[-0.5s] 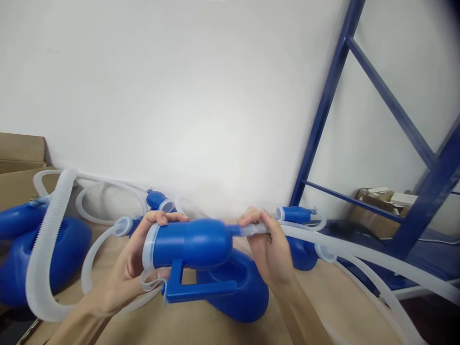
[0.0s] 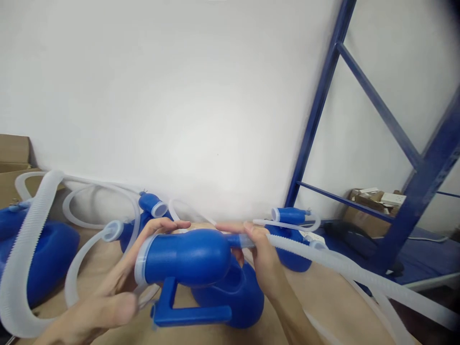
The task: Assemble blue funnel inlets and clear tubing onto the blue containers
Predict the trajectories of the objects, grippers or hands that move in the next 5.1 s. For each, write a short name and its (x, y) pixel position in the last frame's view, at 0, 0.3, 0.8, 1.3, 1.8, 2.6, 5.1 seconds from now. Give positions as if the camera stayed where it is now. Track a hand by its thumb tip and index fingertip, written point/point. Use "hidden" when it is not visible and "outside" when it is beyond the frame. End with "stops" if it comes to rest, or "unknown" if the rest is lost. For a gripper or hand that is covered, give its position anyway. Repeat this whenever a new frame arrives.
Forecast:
blue funnel inlet with handle: (189, 261) (194, 270) (192, 283) (189, 299) (172, 251) (178, 251) (189, 228)
clear corrugated tube: (345, 269) (342, 282) (335, 289) (327, 293) (335, 264) (335, 265) (306, 333)
blue container: (237, 298) (237, 298) (237, 298) (237, 298) (237, 298) (237, 298) (199, 268)
right hand: (243, 218)/(215, 230) (248, 229)/(217, 227) (251, 239)/(221, 234) (239, 238)/(206, 246) (233, 232)/(228, 213) (230, 228)/(222, 231) (395, 325)/(354, 296)

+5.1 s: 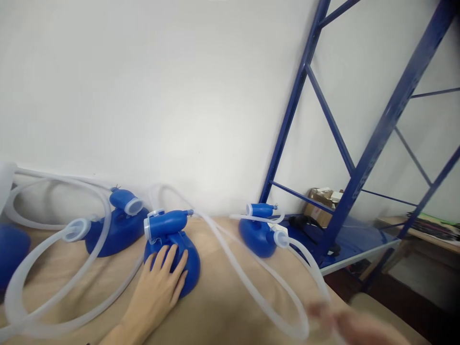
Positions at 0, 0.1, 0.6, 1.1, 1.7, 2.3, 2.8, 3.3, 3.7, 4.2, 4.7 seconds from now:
blue funnel inlet with handle: (167, 224) (166, 225) (176, 212) (177, 207) stops
blue container: (175, 262) (174, 262) (183, 240) (184, 230) (170, 224) stops
blue container: (257, 237) (257, 237) (269, 240) (333, 235) (182, 303) (168, 286) stops
blue funnel inlet with handle: (262, 211) (262, 211) (262, 211) (343, 169) (188, 242) (172, 237) (160, 246) (167, 251) (183, 239) (207, 224) (194, 230)
clear corrugated tube: (316, 273) (316, 273) (316, 273) (289, 205) outside outside stops
clear lid with strap: (249, 210) (249, 210) (249, 210) (324, 172) (180, 254) (147, 248) (131, 252) (138, 244) (132, 239) (132, 247) (155, 263)
white plastic ring: hidden hidden hidden hidden hidden hidden hidden hidden (162, 233) (199, 208) (191, 206)
left hand: (180, 266)/(186, 250) (186, 277)/(191, 256) (194, 253)/(202, 242) (198, 245)/(208, 238) (152, 246)/(162, 232) (163, 250)/(167, 228) (150, 256)/(162, 239) (149, 229)/(154, 239) (135, 221)/(149, 229) (135, 235)/(142, 227) (161, 249)/(156, 259)
right hand: (323, 286)/(301, 271) (300, 258)/(293, 246) (281, 237)/(278, 227) (389, 231)/(388, 217) (221, 258)/(222, 261) (204, 246)/(204, 243) (195, 236)/(201, 208) (167, 264)/(169, 233) (176, 254)/(181, 224) (204, 225)/(204, 217) (197, 220)/(193, 217)

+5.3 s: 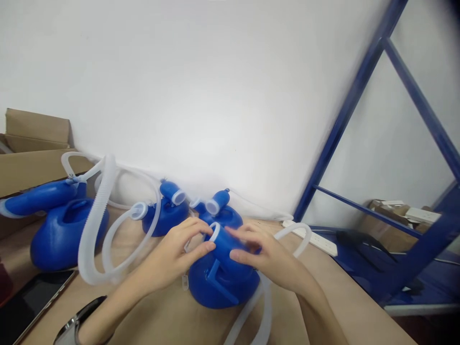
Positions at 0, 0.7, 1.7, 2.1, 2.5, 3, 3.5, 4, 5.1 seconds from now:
blue funnel inlet with handle: (231, 252) (244, 236) (196, 231) (195, 228) (197, 230) (187, 223) (203, 230) (200, 230) (161, 254)
clear corrugated tube: (265, 316) (265, 316) (253, 298) (247, 295) (244, 295) (245, 284) (265, 310) (260, 305) (344, 297)
white plastic ring: (215, 232) (191, 231) hidden hidden hidden hidden hidden hidden (187, 255)
left hand: (212, 238)/(215, 240) (192, 237)/(185, 248) (193, 217)/(187, 198) (196, 217)/(186, 199) (200, 219)/(187, 201) (184, 208)/(174, 195) (194, 220)/(189, 204) (192, 219)/(187, 198) (173, 225)/(169, 230)
right hand: (230, 248)/(223, 226) (238, 252)/(236, 209) (232, 224)/(230, 227) (231, 229)/(225, 235) (236, 237)/(224, 246) (235, 228)/(226, 228) (223, 246)/(221, 214) (211, 243)/(233, 254) (250, 238)/(251, 237)

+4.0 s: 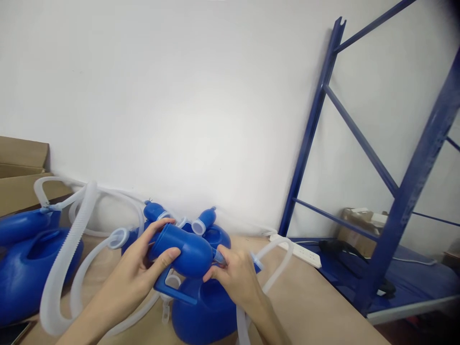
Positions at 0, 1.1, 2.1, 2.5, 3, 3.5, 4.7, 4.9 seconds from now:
blue container: (206, 310) (206, 310) (211, 305) (212, 306) (211, 307) (227, 286) (238, 287) (238, 287)
blue funnel inlet with handle: (185, 252) (143, 285) (132, 290) (132, 290) (132, 290) (132, 290) (201, 287) (210, 288)
clear corrugated tube: (242, 324) (314, 305) stops
white plastic ring: (256, 261) hidden (248, 260) (251, 261) (260, 247) (226, 267) (233, 268) (241, 271)
left hand: (176, 242)/(173, 220) (158, 250)/(153, 256) (200, 283)/(210, 268) (200, 283)/(209, 271) (199, 286)/(208, 272) (217, 256)/(220, 249) (182, 302)/(210, 261) (196, 302)/(213, 262)
right hand: (197, 266)/(218, 274) (237, 257)/(239, 256) (246, 262)/(251, 265) (245, 244)/(253, 260) (253, 241)/(254, 247) (223, 277)/(222, 287) (236, 271)/(217, 246) (244, 286)/(223, 248)

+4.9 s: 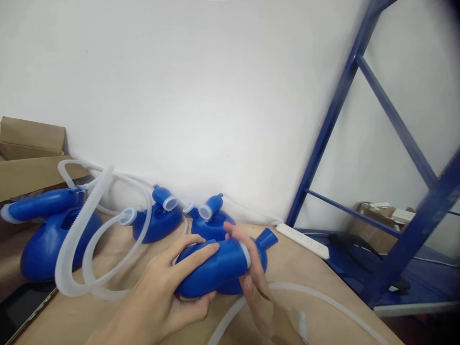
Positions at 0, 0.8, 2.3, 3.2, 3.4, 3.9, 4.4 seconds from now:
blue container: (242, 268) (242, 268) (242, 268) (241, 267) (241, 264) (238, 259) (238, 258)
blue funnel inlet with handle: (212, 268) (193, 273) (175, 300) stops
white plastic ring: hidden hidden (258, 234) (271, 240) stops
white plastic ring: (245, 255) (213, 274) (190, 318) stops
left hand: (199, 279)/(217, 244) (183, 287)/(198, 255) (243, 237)/(238, 221) (237, 265)/(232, 237) stops
right hand: (247, 269)/(227, 232) (220, 250)/(217, 228) (255, 234)/(246, 221) (257, 247)/(257, 231) (257, 248)/(259, 234) (256, 240)/(257, 229) (258, 237)/(256, 228)

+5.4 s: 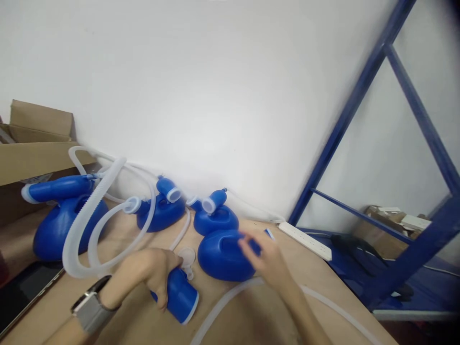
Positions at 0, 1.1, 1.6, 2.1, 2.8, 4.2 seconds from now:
blue funnel inlet with handle: (178, 293) (192, 237) (222, 252) (249, 272) (218, 240) (231, 251)
clear lid with strap: (187, 258) (216, 255) (248, 260) (275, 277) (244, 247) (256, 256)
white plastic ring: (191, 309) (212, 245) hidden hidden hidden hidden
left hand: (159, 310)/(175, 278) (186, 251)/(198, 220) (202, 257)/(228, 232) (230, 271)/(250, 261) (195, 249)/(225, 226) (208, 259)/(234, 238)
right hand: (242, 242)/(236, 233) (225, 227)/(221, 227) (260, 216)/(248, 229) (255, 208)/(229, 208) (235, 221)/(231, 211) (243, 222)/(234, 217)

